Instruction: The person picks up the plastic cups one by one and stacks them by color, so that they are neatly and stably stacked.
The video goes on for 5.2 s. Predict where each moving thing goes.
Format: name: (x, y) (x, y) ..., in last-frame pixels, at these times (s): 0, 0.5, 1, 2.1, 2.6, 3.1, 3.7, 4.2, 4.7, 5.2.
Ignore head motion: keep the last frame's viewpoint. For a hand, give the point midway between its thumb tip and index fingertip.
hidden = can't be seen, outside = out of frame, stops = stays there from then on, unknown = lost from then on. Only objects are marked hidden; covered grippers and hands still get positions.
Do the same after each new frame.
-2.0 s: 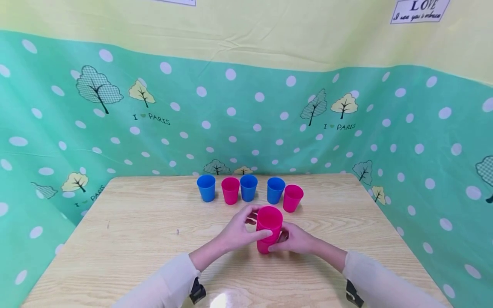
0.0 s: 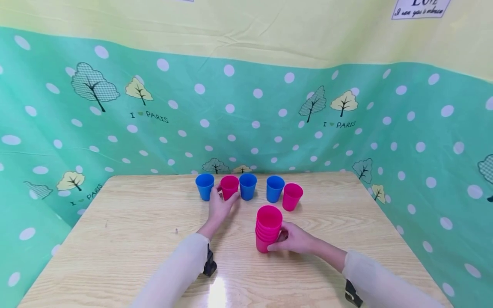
pink plastic cup: (230, 187) (229, 188) (231, 192) (248, 186) (265, 189) (275, 197) (273, 199) (271, 211) (270, 218) (270, 219)
left hand: (225, 189) (224, 190) (226, 192) (244, 187) (260, 191) (273, 199) (271, 202) (269, 211) (267, 217) (268, 218)

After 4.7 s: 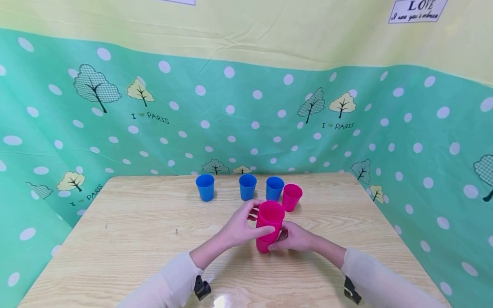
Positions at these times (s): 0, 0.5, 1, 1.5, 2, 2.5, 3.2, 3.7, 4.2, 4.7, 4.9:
pink plastic cup: (291, 197) (291, 197) (291, 197) (291, 197) (291, 197) (291, 197) (292, 196) (293, 189) (292, 178) (287, 176) (283, 180)
left hand: (267, 216) (268, 218) (266, 221) (264, 229) stops
right hand: (264, 238) (264, 238) (264, 239) (266, 240) (288, 218) (298, 198) (290, 198) (291, 188) (290, 177) (286, 176) (283, 180)

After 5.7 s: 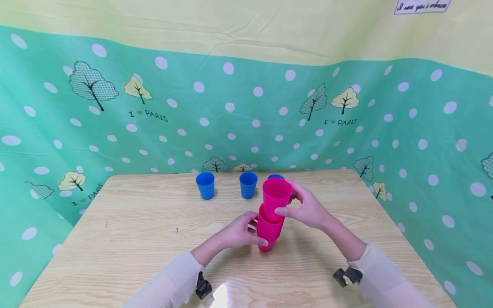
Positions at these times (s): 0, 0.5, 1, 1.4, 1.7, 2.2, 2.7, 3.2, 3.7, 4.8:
pink plastic cup: (276, 198) (273, 202) (272, 208) (272, 213) stops
right hand: (273, 198) (271, 206) (269, 211) (269, 212) (269, 212) (278, 199) (287, 191) stops

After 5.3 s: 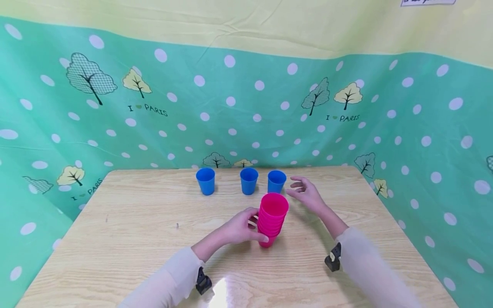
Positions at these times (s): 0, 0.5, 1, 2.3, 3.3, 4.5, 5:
blue plastic cup: (277, 182) (277, 182) (276, 181) (300, 196) (308, 204) stops
left hand: (265, 228) (265, 228) (265, 228) (265, 228) (265, 227) (241, 175) (247, 175)
right hand: (287, 185) (281, 182) (277, 181) (301, 193) (308, 203) stops

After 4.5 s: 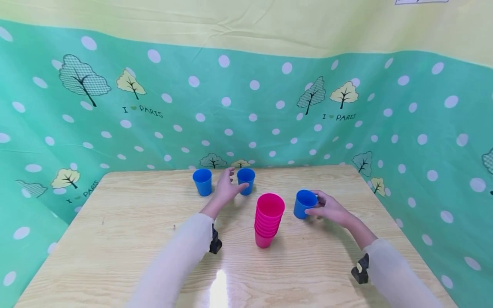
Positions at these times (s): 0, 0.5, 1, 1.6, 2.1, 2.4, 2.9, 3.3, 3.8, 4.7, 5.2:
blue plastic cup: (246, 181) (247, 181) (252, 173) (287, 161) (306, 175) (305, 181) (303, 183) (304, 184) (306, 191) (305, 196) (305, 196)
left hand: (237, 176) (243, 176) (251, 166) (286, 154) (305, 171) (304, 176) (303, 178) (305, 181) (306, 187) (296, 189) (277, 183)

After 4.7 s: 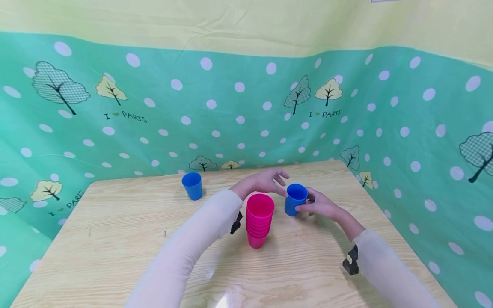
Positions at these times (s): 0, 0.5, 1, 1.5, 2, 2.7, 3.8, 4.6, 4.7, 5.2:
blue plastic cup: (193, 186) (193, 186) (193, 186) (193, 186) (193, 186) (192, 185) (211, 175) (264, 165) (271, 165) (303, 173)
left hand: (286, 187) (267, 182) (235, 176) (196, 174) (183, 181) (185, 179) (207, 168) (262, 158) (269, 158) (299, 167)

